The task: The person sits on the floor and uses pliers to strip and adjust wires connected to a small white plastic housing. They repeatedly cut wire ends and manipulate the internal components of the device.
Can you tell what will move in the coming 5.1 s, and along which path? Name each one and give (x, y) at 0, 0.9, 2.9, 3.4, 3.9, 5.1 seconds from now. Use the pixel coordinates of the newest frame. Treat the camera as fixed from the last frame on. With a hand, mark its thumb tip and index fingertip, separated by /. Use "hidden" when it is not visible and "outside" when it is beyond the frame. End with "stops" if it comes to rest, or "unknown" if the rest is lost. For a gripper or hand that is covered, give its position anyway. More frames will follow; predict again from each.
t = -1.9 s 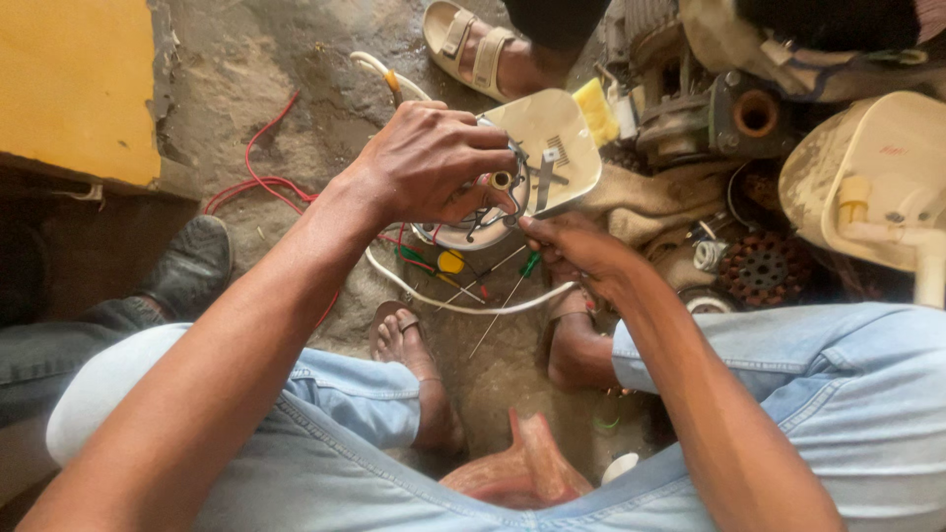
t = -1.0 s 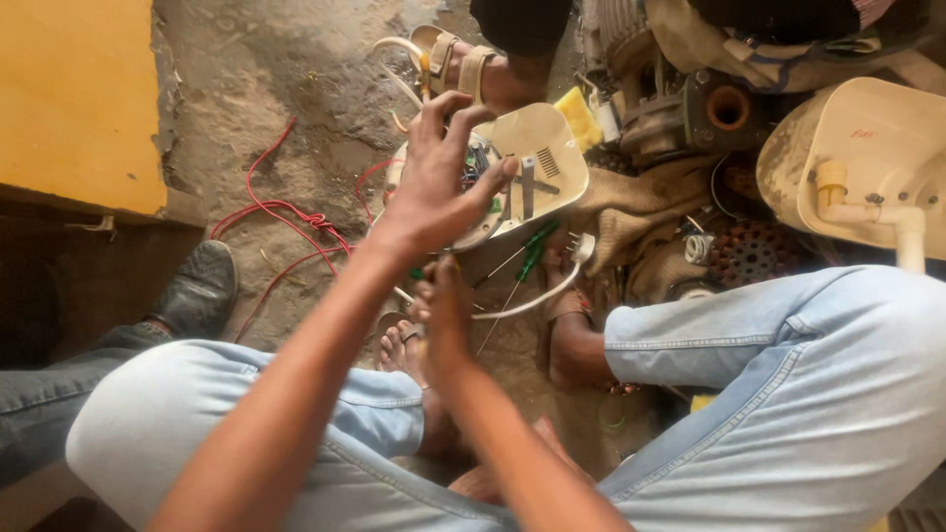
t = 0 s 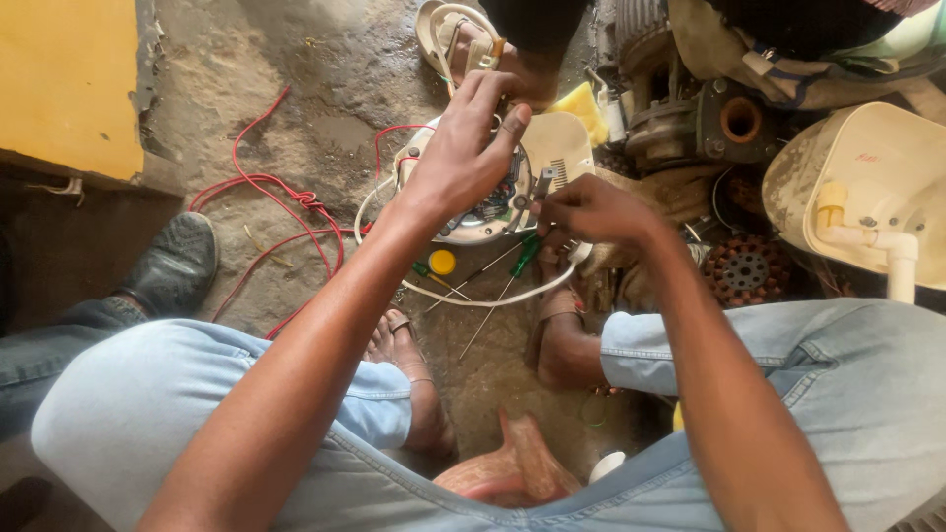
round flange assembly with wires and pipes: (476, 192) (498, 194) hidden (508, 222) hidden (506, 194)
small metal wrench: (541, 192) (507, 232) (492, 244) hidden hidden (554, 157)
left hand: (526, 113)/(521, 84) (536, 126)/(548, 117) unknown
right hand: (533, 207)/(540, 229) (513, 235)/(511, 262) (501, 241)/(481, 269) (565, 242)/(551, 277) (596, 138)/(600, 144) (559, 177)/(562, 164)

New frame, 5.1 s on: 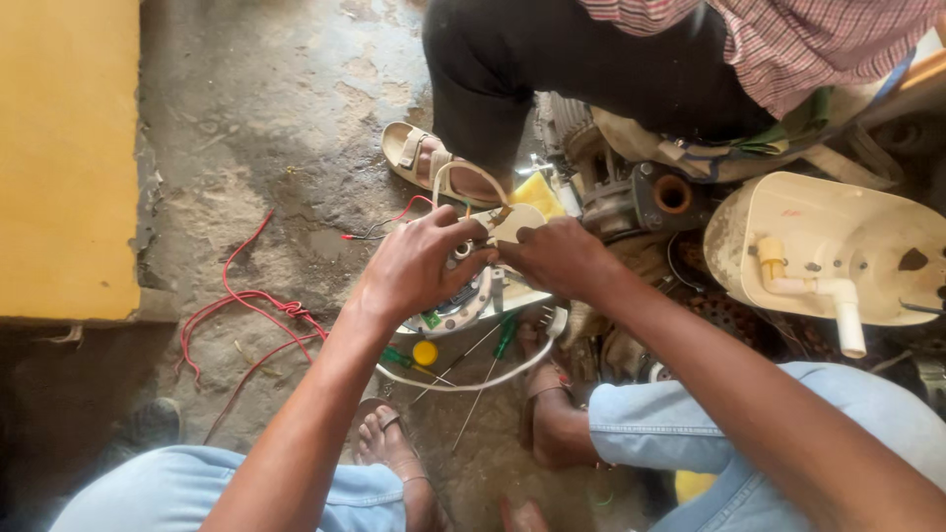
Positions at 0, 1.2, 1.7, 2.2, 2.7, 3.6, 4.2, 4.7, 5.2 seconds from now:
round flange assembly with wires and pipes: (451, 291) (443, 301) (440, 296) (463, 306) (458, 296) (455, 292) (439, 293) (436, 286) (433, 287)
cream plastic cover with vent slots: (510, 266) (510, 266) (510, 266) (510, 266) (510, 266) (512, 271) (493, 276) (489, 257) (489, 257)
small metal wrench: (500, 244) (560, 267) (491, 373) (681, 402) (759, 249) (846, 237) (582, 327) (543, 330) (531, 320)
left hand: (493, 258)/(479, 240) (479, 262)/(475, 233) (477, 278)/(479, 222) (482, 289)/(492, 232) (474, 270)/(471, 225) (475, 252)/(476, 236) (416, 267)/(439, 265) (426, 267)/(440, 264) (443, 275)/(451, 268)
right hand: (506, 261)/(509, 248) (545, 286)/(563, 274) (487, 381)/(503, 377) (673, 375)/(670, 359) (784, 267)/(765, 246) (824, 245)/(837, 243) (583, 323)/(567, 296) (554, 334)/(537, 304) (536, 325)/(523, 295)

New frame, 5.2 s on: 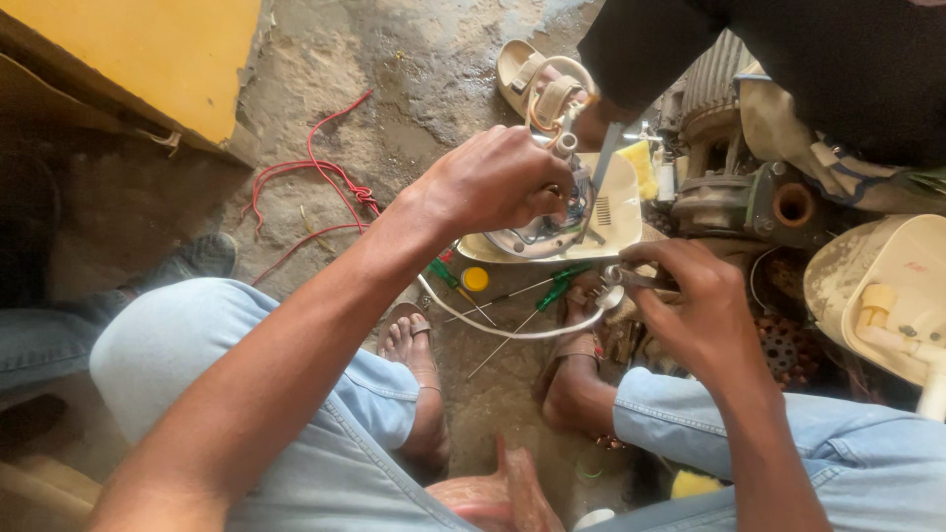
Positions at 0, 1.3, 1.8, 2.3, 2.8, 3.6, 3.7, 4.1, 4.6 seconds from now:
round flange assembly with wires and pipes: (540, 211) (519, 214) (527, 218) (542, 206) stops
small metal wrench: (628, 276) (580, 270) (562, 264) (555, 251) (572, 244) (563, 243) (563, 241) (564, 247) (558, 258)
left hand: (556, 201)/(565, 198) (565, 207)/(555, 144) (573, 202)/(561, 154) (574, 202)/(573, 147) (583, 202)/(577, 144) (587, 198)/(574, 147) stops
right hand: (631, 283)/(630, 249) (578, 279)/(576, 253) (566, 256)/(555, 239) (557, 251)/(554, 230) (569, 254)/(569, 231) (561, 243)/(567, 234) (561, 243)/(566, 234) (564, 239)/(570, 226) (560, 245)/(560, 228)

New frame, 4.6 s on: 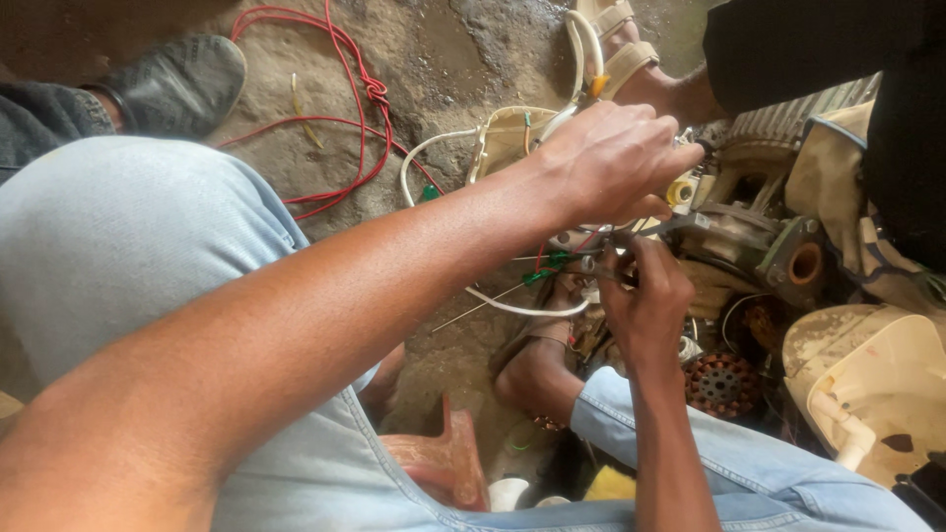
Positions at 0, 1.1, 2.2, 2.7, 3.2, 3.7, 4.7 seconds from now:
round flange assembly with wires and pipes: (606, 214) (596, 217) (589, 212) stops
small metal wrench: (602, 267) (599, 263) (598, 260) (598, 262) (599, 260) (600, 247) (602, 246)
left hand: (656, 212)/(664, 160) (653, 221)/(665, 160) (651, 222)/(657, 162) (651, 216)/(658, 158) (650, 219)/(655, 163) (650, 226)/(650, 176) (647, 217)/(650, 167)
right hand: (608, 254)/(618, 238) (604, 253)/(614, 240) (596, 251)/(614, 247) (595, 262)/(612, 250) (589, 269)/(613, 259) (592, 249)/(608, 264) (592, 246)/(609, 261)

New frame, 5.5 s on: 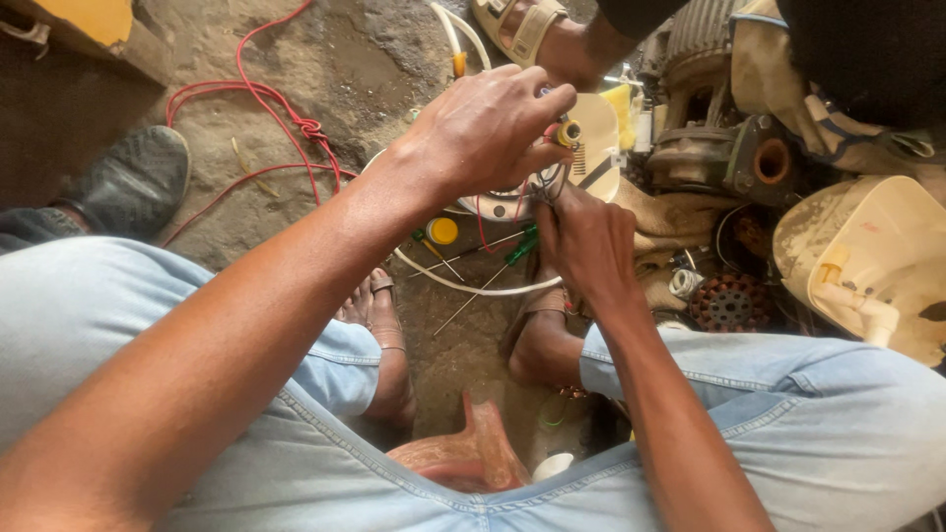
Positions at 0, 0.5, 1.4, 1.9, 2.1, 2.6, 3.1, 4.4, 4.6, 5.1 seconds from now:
small metal wrench: (542, 194) (546, 193) (545, 193) (548, 195) (546, 198) (570, 213) (578, 207) (564, 194) (560, 201) (528, 218)
left hand: (566, 159)/(548, 113) (563, 160)/(552, 112) (560, 158)/(548, 113) (562, 156)/(551, 110) (562, 157)/(549, 110) (566, 156)/(547, 113) (570, 155)/(557, 108) (584, 160)/(568, 123) (588, 157)/(568, 122) (592, 152)/(570, 117)
right hand: (535, 200)/(548, 204) (537, 201)/(552, 206) (537, 201)/(553, 199) (538, 204)/(548, 205) (535, 204)/(551, 205) (563, 208)/(568, 204) (557, 210)/(566, 196) (573, 210)/(547, 191) (566, 216)/(553, 196) (537, 204)/(551, 200)

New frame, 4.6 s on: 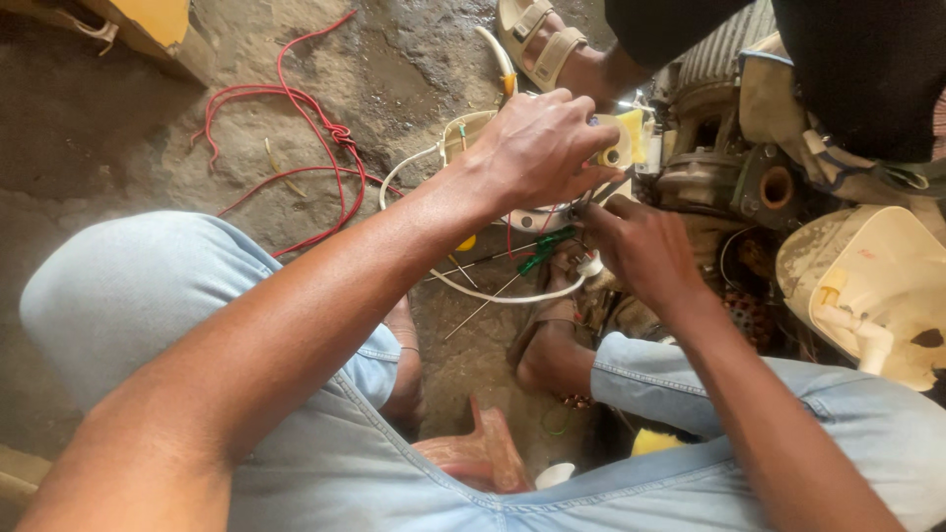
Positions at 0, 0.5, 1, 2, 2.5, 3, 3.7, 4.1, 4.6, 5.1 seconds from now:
small metal wrench: (585, 216) (549, 230) (593, 223) (599, 224) (590, 220) (588, 223) (589, 234) (598, 216) (591, 211) (571, 232)
left hand: (619, 176)/(601, 142) (622, 172)/(602, 138) (618, 173)/(598, 143) (616, 153)/(586, 137) (613, 175)/(589, 149) (616, 179)/(591, 148) (615, 166)/(590, 139) stops
right hand: (590, 231)/(579, 211) (559, 218)/(572, 215) (589, 227)/(592, 215) (590, 231)/(601, 220) (594, 229)/(595, 210) (587, 228)/(590, 219) (582, 241)/(589, 227) (588, 221)/(592, 211) (596, 224)/(597, 208) (569, 230)/(570, 223)

